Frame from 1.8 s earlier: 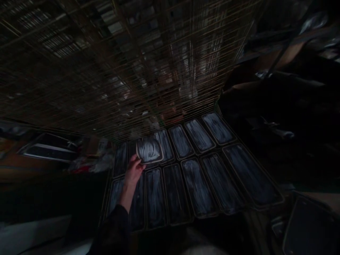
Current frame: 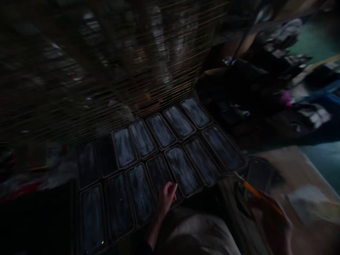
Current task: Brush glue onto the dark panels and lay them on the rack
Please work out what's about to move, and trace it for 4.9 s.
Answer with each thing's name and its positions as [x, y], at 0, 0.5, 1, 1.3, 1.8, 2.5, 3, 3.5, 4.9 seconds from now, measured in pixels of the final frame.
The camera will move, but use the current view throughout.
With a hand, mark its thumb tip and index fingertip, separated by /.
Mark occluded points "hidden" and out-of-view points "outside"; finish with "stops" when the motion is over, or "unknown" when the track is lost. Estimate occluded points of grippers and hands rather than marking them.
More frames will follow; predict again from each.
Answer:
glue brush with yellow-orange handle: [254, 191] [335, 244] [290, 179] [280, 177] [279, 208] [279, 172] [273, 169] [266, 203] [280, 187]
dark rectangular panel with tan edge: [259, 175] [259, 175] [267, 184] [264, 182] [265, 184] [265, 182] stops
left hand: [176, 185]/[174, 190] [256, 208]/[249, 205] [253, 198]/[249, 197] [251, 197]/[247, 196] [250, 196]/[248, 197] [251, 195]/[249, 196] stops
right hand: [263, 204]/[261, 196] outside/[332, 244] [292, 183]/[286, 179] [283, 185]/[277, 180] [285, 214]/[278, 210] [282, 179]/[277, 175] [277, 176]/[272, 173] [275, 211]/[268, 207] [288, 192]/[281, 188]

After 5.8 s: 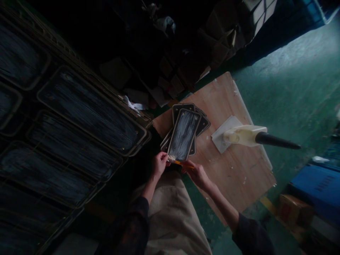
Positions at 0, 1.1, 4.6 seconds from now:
glue brush with yellow-orange handle: [179, 162] [192, 139] outside
left hand: [169, 155]/[168, 155] [171, 155]/[169, 156] outside/[117, 236]
right hand: [186, 167]/[182, 165] [202, 140]/[198, 137] outside

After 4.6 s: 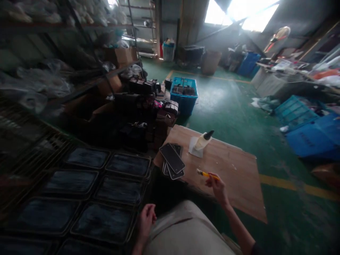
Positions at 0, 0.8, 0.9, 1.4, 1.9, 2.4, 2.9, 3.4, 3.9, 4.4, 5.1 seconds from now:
glue brush with yellow-orange handle: [207, 175] [211, 152] [208, 146] [201, 144] [200, 145] [204, 146] [181, 144] [176, 147] [179, 160] [172, 145] [170, 150]
dark rectangular panel with tan edge: [172, 158] [175, 152] [175, 152] [174, 151] [174, 146] [175, 148] [172, 150] [171, 150] stops
right hand: [210, 176]/[208, 174] [212, 154]/[211, 154] [208, 147]/[207, 147] [199, 143]/[199, 144] [200, 146]/[199, 146] [206, 145]/[205, 147] [183, 145]/[182, 145] [178, 150]/[176, 149] [180, 160]/[178, 161] [174, 148]/[173, 148] [172, 152]/[170, 153]

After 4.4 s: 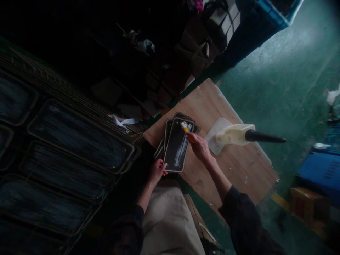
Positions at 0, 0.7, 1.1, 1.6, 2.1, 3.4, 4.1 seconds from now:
glue brush with yellow-orange handle: [186, 130] [178, 138] [175, 171] [193, 132] [187, 144] [185, 155] [188, 172]
right hand: [188, 140]/[186, 136] [181, 145]/[178, 142] [181, 177]/[177, 174] [197, 140]/[193, 136] [192, 151]/[188, 147] [188, 165]/[185, 161] [194, 178]/[189, 175]

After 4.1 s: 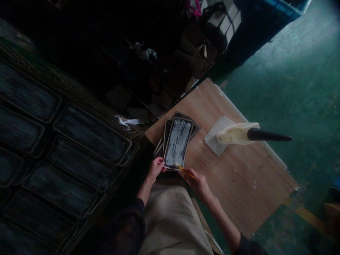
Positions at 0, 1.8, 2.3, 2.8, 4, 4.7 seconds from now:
glue brush with yellow-orange handle: [182, 169] hidden hidden [151, 189] [179, 171] [176, 133]
dark rectangular panel with tan edge: [178, 143] outside outside hidden hidden hidden
dark rectangular panel with tan edge: hidden hidden hidden [139, 164] [167, 147] [164, 145]
left hand: [167, 162]/[165, 161] outside unknown

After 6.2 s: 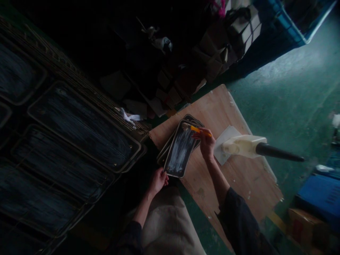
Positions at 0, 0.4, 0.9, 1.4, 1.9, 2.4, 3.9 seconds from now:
glue brush with yellow-orange handle: [195, 129] [184, 144] [200, 134] [193, 133] [192, 159] [194, 163] [183, 168]
right hand: [202, 132]/[199, 129] [188, 155]/[184, 151] [204, 140]/[201, 135] [197, 145]/[193, 140] [194, 170]/[191, 166] [196, 173]/[194, 168] [191, 172]/[187, 169]

